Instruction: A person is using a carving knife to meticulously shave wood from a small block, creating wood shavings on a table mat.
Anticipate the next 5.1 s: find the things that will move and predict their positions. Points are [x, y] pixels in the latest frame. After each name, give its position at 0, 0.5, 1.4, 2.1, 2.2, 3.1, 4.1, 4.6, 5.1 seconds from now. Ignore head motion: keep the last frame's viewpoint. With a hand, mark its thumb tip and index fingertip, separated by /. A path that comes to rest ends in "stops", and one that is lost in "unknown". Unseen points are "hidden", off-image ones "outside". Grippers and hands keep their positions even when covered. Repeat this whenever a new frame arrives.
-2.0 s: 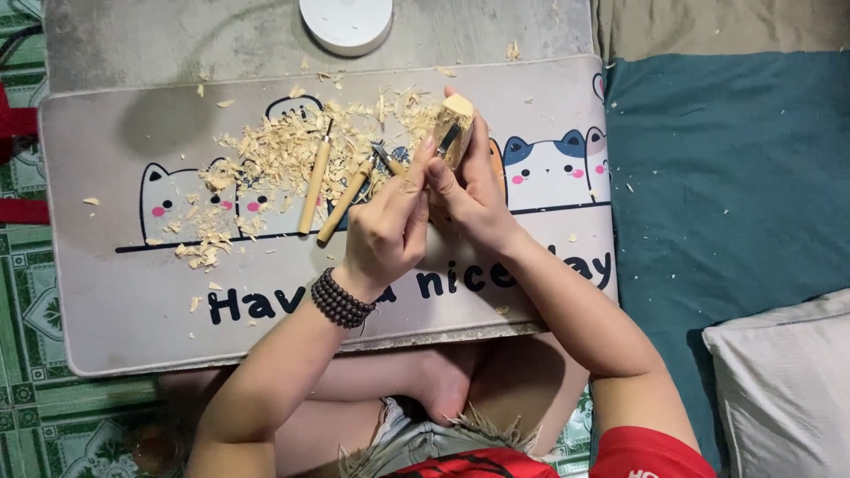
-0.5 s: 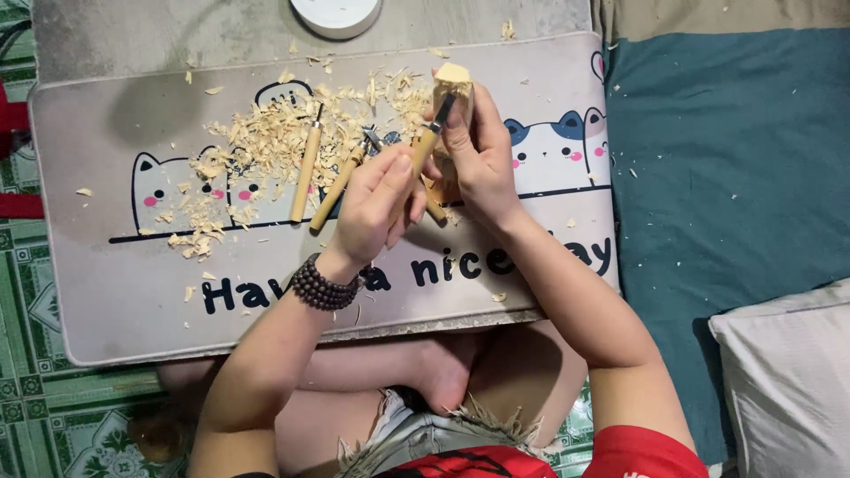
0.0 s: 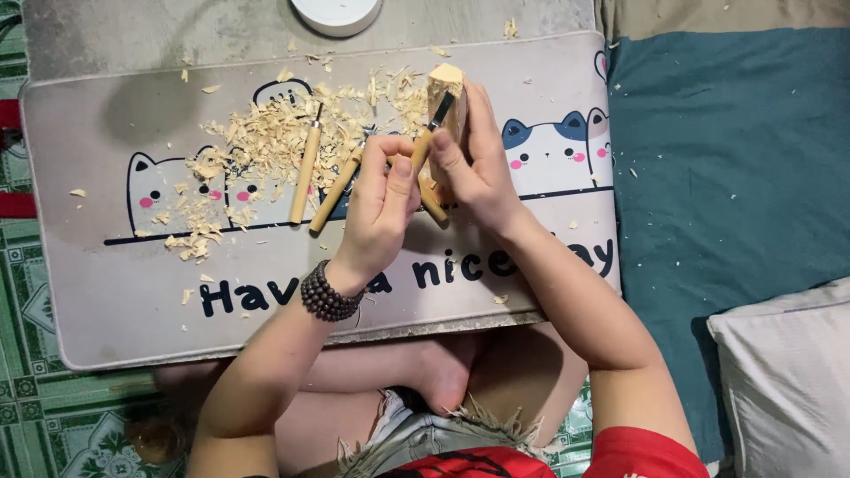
left hand: [409, 164]/[422, 156] [422, 177]/[431, 147] [416, 165]/[418, 148] [415, 162]/[418, 134] [417, 166]/[417, 131] [418, 177]/[422, 124] [419, 167]/[417, 120] [407, 165]/[416, 150] [414, 177]/[422, 158]
right hand: [433, 138]/[444, 73] [432, 143]/[452, 68] [420, 132]/[445, 73] [436, 121]/[450, 64] [440, 122]/[450, 64] [438, 135]/[450, 71] [429, 128]/[440, 87] [438, 128]/[434, 87] [426, 141]/[441, 79]

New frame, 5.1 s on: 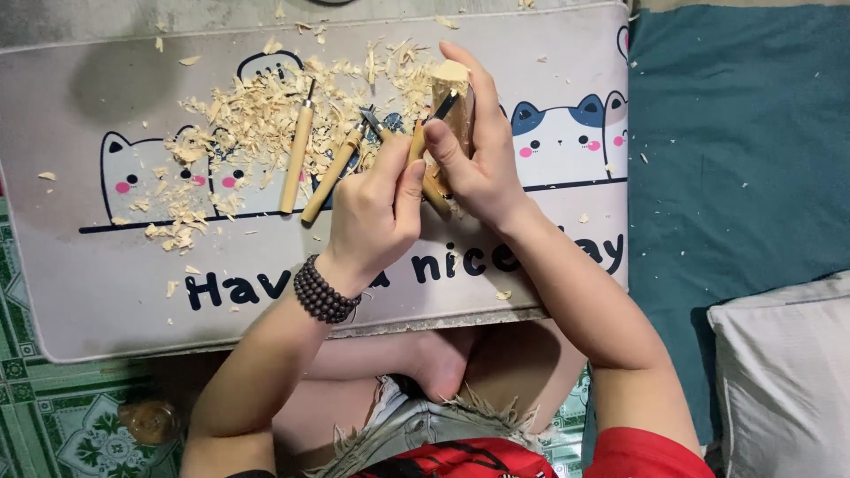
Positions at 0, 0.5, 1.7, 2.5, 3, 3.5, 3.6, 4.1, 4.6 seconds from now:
small wooden block: [452, 104] [445, 102] [448, 97] [451, 92] [437, 87] [438, 93] [432, 117] [430, 126] [444, 101]
wood-handled carving knife with flat black blade: [420, 141] [417, 136] [421, 141] [429, 144] [422, 134] [423, 130] [404, 100] [373, 88] [375, 83]
left hand: [414, 165]/[422, 144] [414, 159]/[415, 158] [418, 165]/[430, 146] [426, 171]/[433, 139] [425, 161]/[435, 135] [420, 146]/[429, 132] [413, 128]/[421, 117] [406, 97]/[405, 67] [365, 116]/[383, 104]
right hand: [428, 125]/[447, 50] [428, 118]/[445, 70] [443, 110]/[438, 44] [440, 114]/[455, 53] [435, 98]/[437, 85] [436, 101]/[436, 109] [423, 111]/[429, 113] [412, 138]/[416, 108] [425, 121]/[427, 77]

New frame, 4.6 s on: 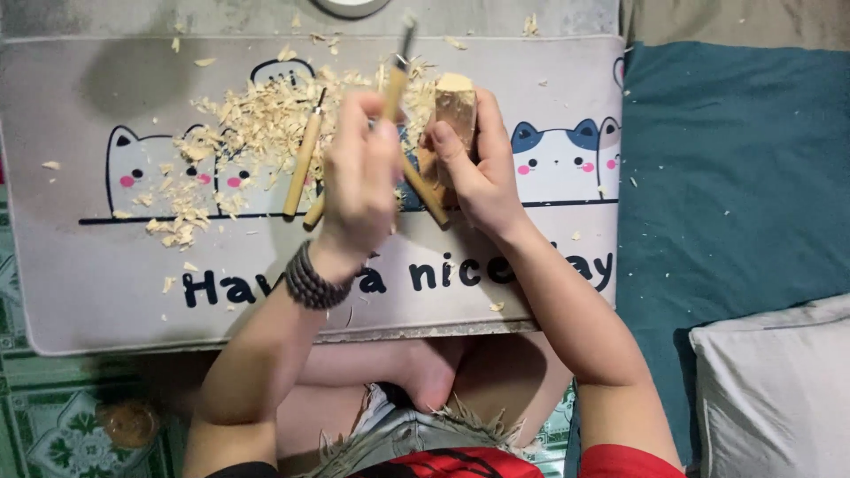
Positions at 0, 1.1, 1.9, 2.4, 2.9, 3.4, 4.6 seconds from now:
small wooden block: [454, 117] [483, 95] [497, 103] [493, 97] [480, 99] [466, 97] [428, 145]
wood-handled carving knife with flat black blade: [393, 96] [457, 137] [464, 148] [464, 144] [455, 141] [419, 102] [365, 105]
left hand: [382, 125]/[399, 116] [446, 164]/[455, 145] [453, 170]/[460, 136] [457, 165]/[463, 131] [451, 163]/[457, 131] [420, 127]/[425, 102] [398, 110]/[408, 111]
right hand: [435, 134]/[439, 93] [482, 110]/[479, 48] [480, 122]/[500, 64] [489, 111]/[494, 72] [476, 106]/[477, 79] [458, 105]/[463, 89] [414, 162]/[426, 106]

